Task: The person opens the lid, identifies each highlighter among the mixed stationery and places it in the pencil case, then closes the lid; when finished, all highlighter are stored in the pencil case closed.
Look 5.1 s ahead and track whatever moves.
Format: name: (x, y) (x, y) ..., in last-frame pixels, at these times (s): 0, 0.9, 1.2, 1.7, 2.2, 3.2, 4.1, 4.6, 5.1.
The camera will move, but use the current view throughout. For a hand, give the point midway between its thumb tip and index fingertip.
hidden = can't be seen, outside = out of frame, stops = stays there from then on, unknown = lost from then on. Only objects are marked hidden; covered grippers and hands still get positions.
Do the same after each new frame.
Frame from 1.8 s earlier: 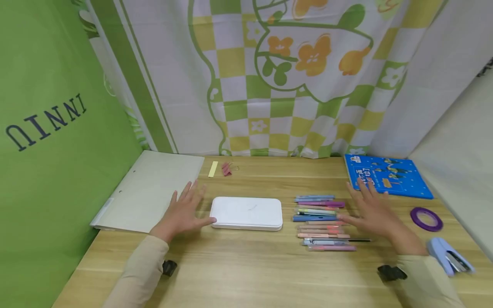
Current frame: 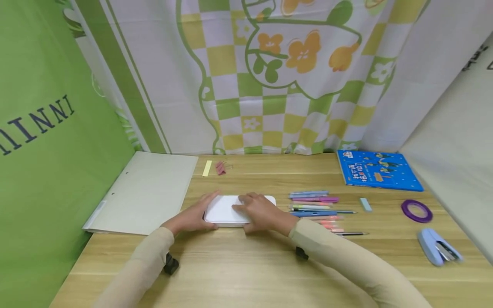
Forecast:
light blue highlighter: (309, 192) (309, 192) (309, 192) (309, 192) (309, 192) (307, 193) (281, 193) (248, 207) (246, 210)
right hand: (242, 215) (256, 203) (266, 180) (274, 170) (287, 172) (314, 190) (285, 191) (254, 204) (252, 207)

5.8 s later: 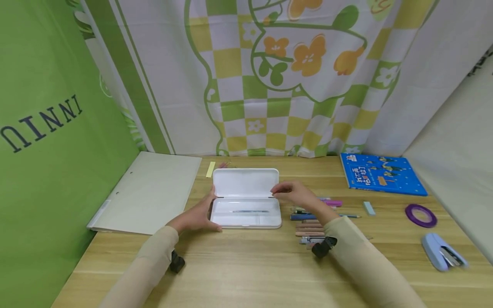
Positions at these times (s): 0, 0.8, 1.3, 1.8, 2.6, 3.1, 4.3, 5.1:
gray-blue highlighter: (310, 199) (310, 199) (310, 198) (310, 199) (286, 192) (251, 206) stops
right hand: (276, 193) (315, 188) (314, 195) (314, 196) (292, 191) (258, 204) (265, 195) (317, 201)

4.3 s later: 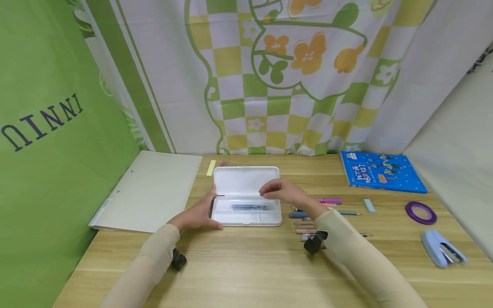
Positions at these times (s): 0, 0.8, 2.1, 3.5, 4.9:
coral pink highlighter: (315, 204) (315, 204) (314, 202) (252, 200) (252, 202)
right hand: (266, 193) (318, 199) (313, 200) (256, 199) (311, 199)

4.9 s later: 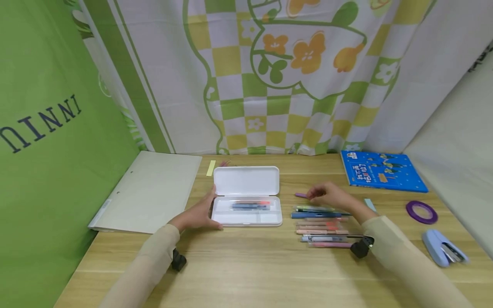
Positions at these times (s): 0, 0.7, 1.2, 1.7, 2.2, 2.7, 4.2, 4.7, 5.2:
yellow highlighter: (315, 208) (314, 208) (299, 200) (261, 204) (251, 206) stops
peach highlighter: (322, 219) (322, 219) (322, 219) (322, 219) (322, 219) (322, 219) (322, 219) (321, 219) (318, 209)
right hand: (312, 199) (316, 206) (302, 199) (268, 202) (256, 204) (256, 205) (321, 215) (323, 216) (315, 206)

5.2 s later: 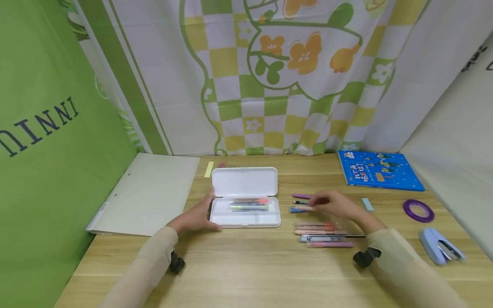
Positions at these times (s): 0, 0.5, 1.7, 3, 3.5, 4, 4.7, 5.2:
peach highlighter: (316, 209) (260, 202) (250, 201) stops
peach highlighter: (314, 225) hidden hidden (315, 224) (312, 220) (258, 211) (235, 219) (236, 221)
right hand: (313, 206) (263, 201) (251, 198) (320, 220) (317, 217) (267, 210) (242, 217) (243, 217)

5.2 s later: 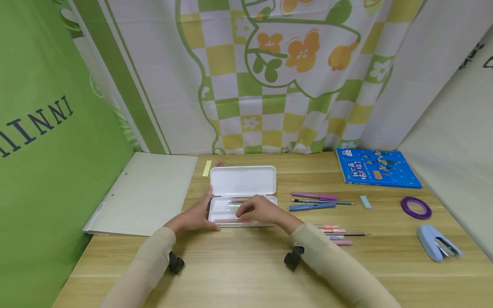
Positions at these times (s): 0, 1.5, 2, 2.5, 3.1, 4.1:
peach highlighter: (320, 227) (314, 225) (296, 217) (247, 218) (234, 218) (233, 221)
right hand: (242, 217) (319, 222) (302, 215) (253, 217) (238, 217) (279, 202)

